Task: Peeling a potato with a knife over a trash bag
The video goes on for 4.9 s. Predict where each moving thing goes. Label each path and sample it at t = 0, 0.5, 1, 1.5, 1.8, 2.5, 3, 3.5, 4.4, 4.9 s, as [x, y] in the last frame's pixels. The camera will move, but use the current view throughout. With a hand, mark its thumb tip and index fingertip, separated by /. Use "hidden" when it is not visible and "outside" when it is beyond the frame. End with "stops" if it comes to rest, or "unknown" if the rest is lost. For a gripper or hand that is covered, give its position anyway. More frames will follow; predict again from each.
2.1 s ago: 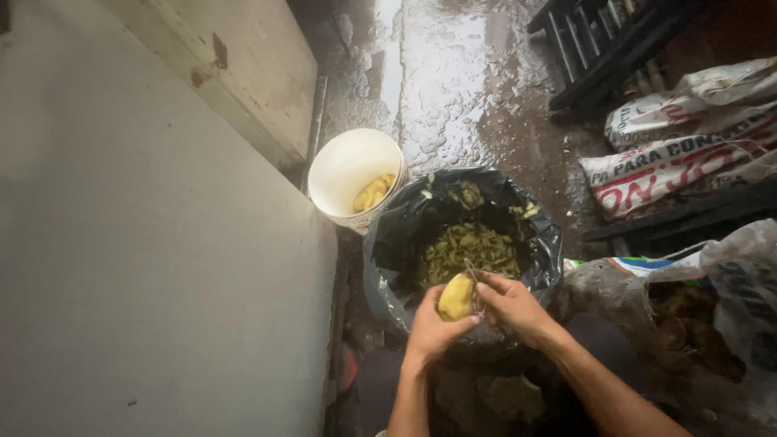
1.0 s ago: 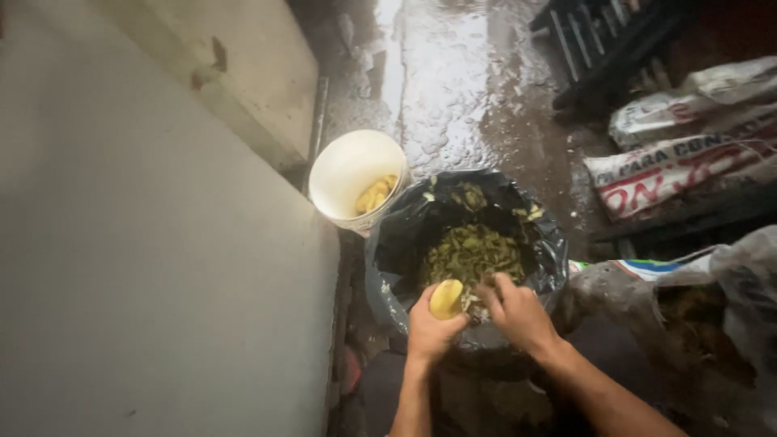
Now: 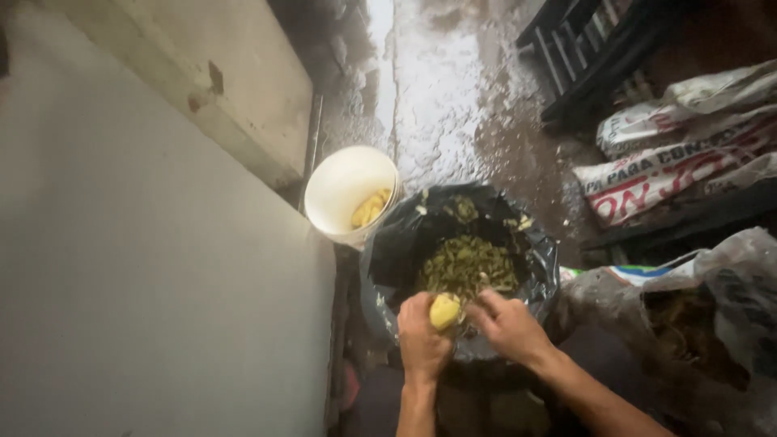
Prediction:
small knife: hidden hidden [476, 289] [474, 292] [473, 294] [470, 298] [477, 289] [477, 291] [476, 295] [468, 306]
left hand: [452, 323]/[437, 297] [442, 321]/[437, 298] [456, 322]/[436, 301] [460, 328]/[431, 297] [463, 332]/[436, 300] [450, 318]/[441, 296] [422, 299]/[448, 292] [448, 314]/[453, 298] [467, 336]/[445, 303] [409, 297]/[444, 300]
right hand: [470, 314]/[479, 316] [478, 315]/[497, 319] [485, 295]/[491, 301] [481, 295]/[491, 304] [474, 307]/[487, 314] [478, 311]/[478, 308] [488, 296]/[493, 306] [482, 306]/[485, 307] [488, 299]/[506, 302] [487, 304]/[486, 299]

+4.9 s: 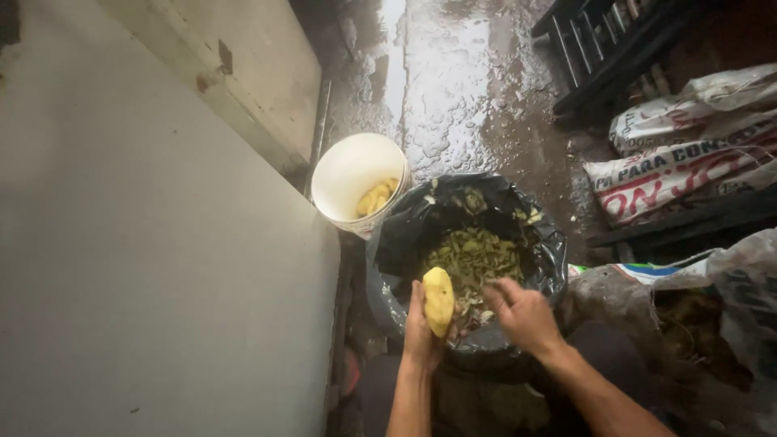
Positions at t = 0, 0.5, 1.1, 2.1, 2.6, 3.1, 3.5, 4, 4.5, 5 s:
small peeled yellow potato: [438, 301] [442, 309] [425, 285] hidden hidden hidden hidden hidden hidden [358, 203]
small knife: [469, 294] [460, 306] [474, 281] [650, 339] outside [673, 343] [642, 317] [616, 295] hidden hidden
long potato: hidden hidden hidden hidden hidden hidden hidden hidden [598, 306] [421, 314]
white potato sack with blue and green stripes: [685, 317] [685, 317] [685, 317] [685, 317] [639, 321] [636, 327] [658, 326] [679, 320] [673, 313] [673, 313]
left hand: [412, 284]/[446, 287] [425, 287]/[453, 290] [405, 268]/[431, 270] [430, 217]/[434, 214] [644, 413]/[626, 409] [630, 340]/[619, 329] [615, 311]/[608, 314] [632, 319]/[632, 307] [523, 276]/[571, 284] [401, 293]/[425, 296]
right hand: [489, 293]/[488, 288] [471, 312]/[473, 309] [489, 288]/[499, 286] [572, 301]/[573, 288] [776, 408]/[774, 402] [675, 371]/[700, 360] [630, 316]/[642, 313] [613, 316]/[633, 298] [628, 320]/[613, 289] [472, 306]/[463, 290]

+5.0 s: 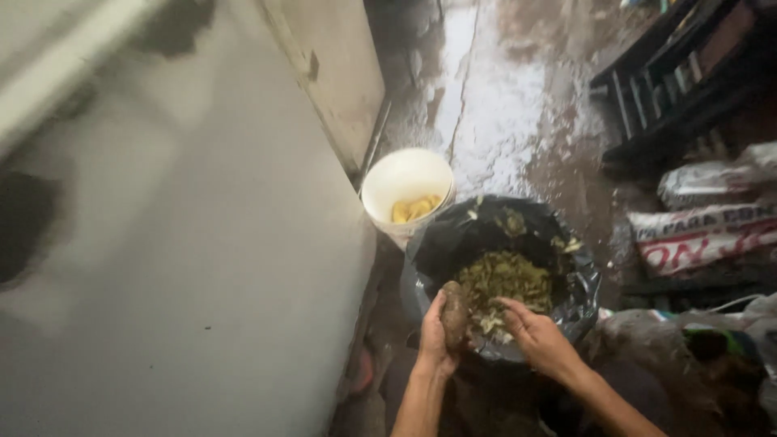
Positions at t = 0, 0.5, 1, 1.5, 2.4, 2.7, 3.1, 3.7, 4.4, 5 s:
small knife: hidden hidden [491, 294] [490, 296] [489, 300] [487, 304] [484, 309] [495, 295] [499, 310] [486, 325]
long potato: [454, 316] [463, 315] [477, 321] [456, 300] [469, 318] [469, 315] [465, 311] [471, 318] [459, 304] [455, 304]
left hand: [439, 292]/[461, 300] [448, 291]/[464, 296] [463, 294]/[485, 309] [439, 277]/[460, 281] [456, 290]/[482, 296] [453, 291]/[480, 300] [449, 287]/[473, 290] [456, 293]/[480, 299] [444, 283]/[466, 283] [438, 287]/[461, 291]
right hand: [507, 318]/[498, 303] [485, 326]/[488, 323] [503, 306]/[506, 310] [490, 332]/[492, 327] [500, 302]/[501, 319] [512, 301]/[516, 313] [496, 315]/[500, 325] [509, 307]/[511, 309] [513, 317]/[513, 327] [499, 334]/[502, 334]

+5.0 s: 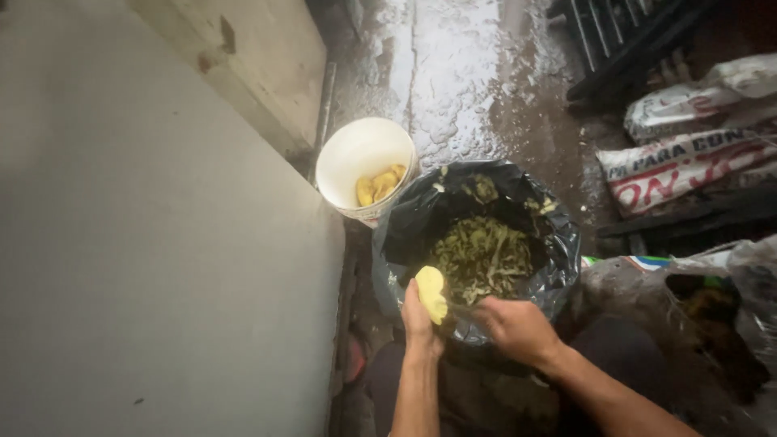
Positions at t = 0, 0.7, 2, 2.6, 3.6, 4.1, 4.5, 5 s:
small knife: [467, 311] [460, 315] hidden [466, 320] [461, 321] [485, 289] [461, 320] [479, 288]
long potato: [432, 295] [437, 299] [451, 299] [436, 300] [438, 299] [460, 314] [434, 301] [443, 309]
left hand: [412, 280]/[436, 280] [418, 281]/[439, 281] [434, 281]/[448, 277] [411, 276]/[441, 284] [418, 277]/[443, 279] [442, 286]/[472, 296] [413, 279]/[432, 286] [427, 285]/[453, 283]
right hand: [482, 318]/[485, 317] [476, 321]/[475, 318] [496, 291]/[495, 294] [478, 327]/[484, 321] [478, 325]/[481, 321] [491, 295]/[501, 304] [474, 328]/[478, 322] [489, 292]/[502, 302]

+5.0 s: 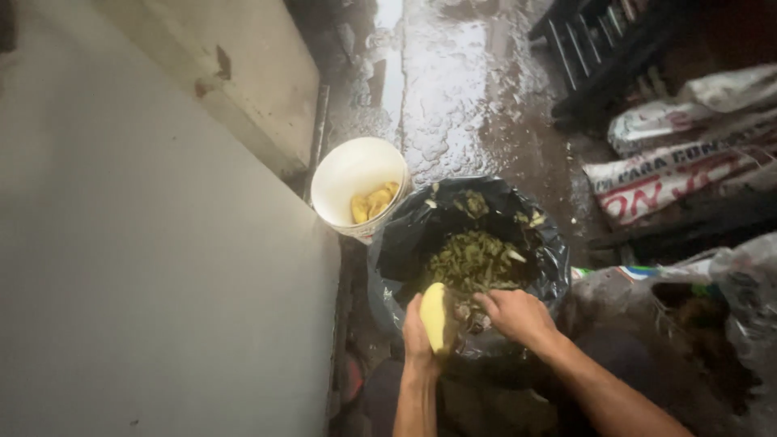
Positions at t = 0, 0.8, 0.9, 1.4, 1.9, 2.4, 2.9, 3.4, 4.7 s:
small knife: [472, 295] [479, 286] [479, 285] [467, 319] [479, 289] [458, 318] [483, 289] [489, 268] [464, 316]
long potato: [437, 318] [447, 315] [447, 315] [432, 306] [446, 306] [443, 302] [440, 307] [443, 313] [447, 308]
left hand: [420, 295]/[446, 291] [420, 292]/[452, 296] [422, 292]/[447, 297] [404, 286]/[433, 288] [420, 288]/[447, 286] [424, 287]/[438, 281] [417, 286]/[442, 293] [425, 291]/[451, 294] [429, 288]/[454, 289]
right hand: [482, 299]/[495, 309] [489, 291]/[494, 295] [485, 299]/[480, 297] [479, 331]/[482, 330] [490, 302]/[500, 316] [475, 319]/[477, 314] [500, 298]/[497, 303] [500, 274]/[507, 278] [484, 326]/[488, 316]

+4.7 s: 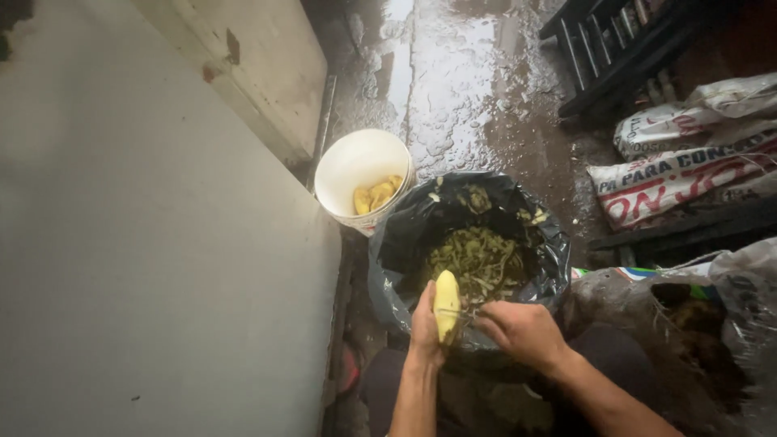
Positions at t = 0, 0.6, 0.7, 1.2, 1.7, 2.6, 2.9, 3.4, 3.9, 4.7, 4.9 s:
small knife: [463, 313] [486, 284] [487, 287] [482, 279] [478, 278] [475, 283] [477, 286] [474, 282] [480, 289] [487, 279] [494, 280]
long potato: [447, 305] [457, 311] [451, 304] [462, 303] [453, 301] [451, 298] [449, 302] [441, 299] [447, 304] [444, 294] [447, 297]
left hand: [429, 284]/[454, 286] [452, 299]/[452, 284] [450, 293]/[441, 275] [470, 327]/[452, 296] [461, 321]/[447, 292] [465, 318]/[463, 302] [460, 322]/[446, 294] [436, 304]/[432, 281] [438, 313]/[437, 286] [455, 306]/[444, 286] [425, 286]/[441, 281]
right hand: [482, 324]/[486, 314] [501, 284]/[515, 302] [503, 289]/[520, 310] [494, 283]/[484, 305] [491, 289]/[503, 294] [483, 295]/[480, 296] [488, 293]/[494, 302] [491, 292]/[495, 296] [490, 294]/[498, 311] [499, 287]/[501, 298] [504, 283]/[512, 305]

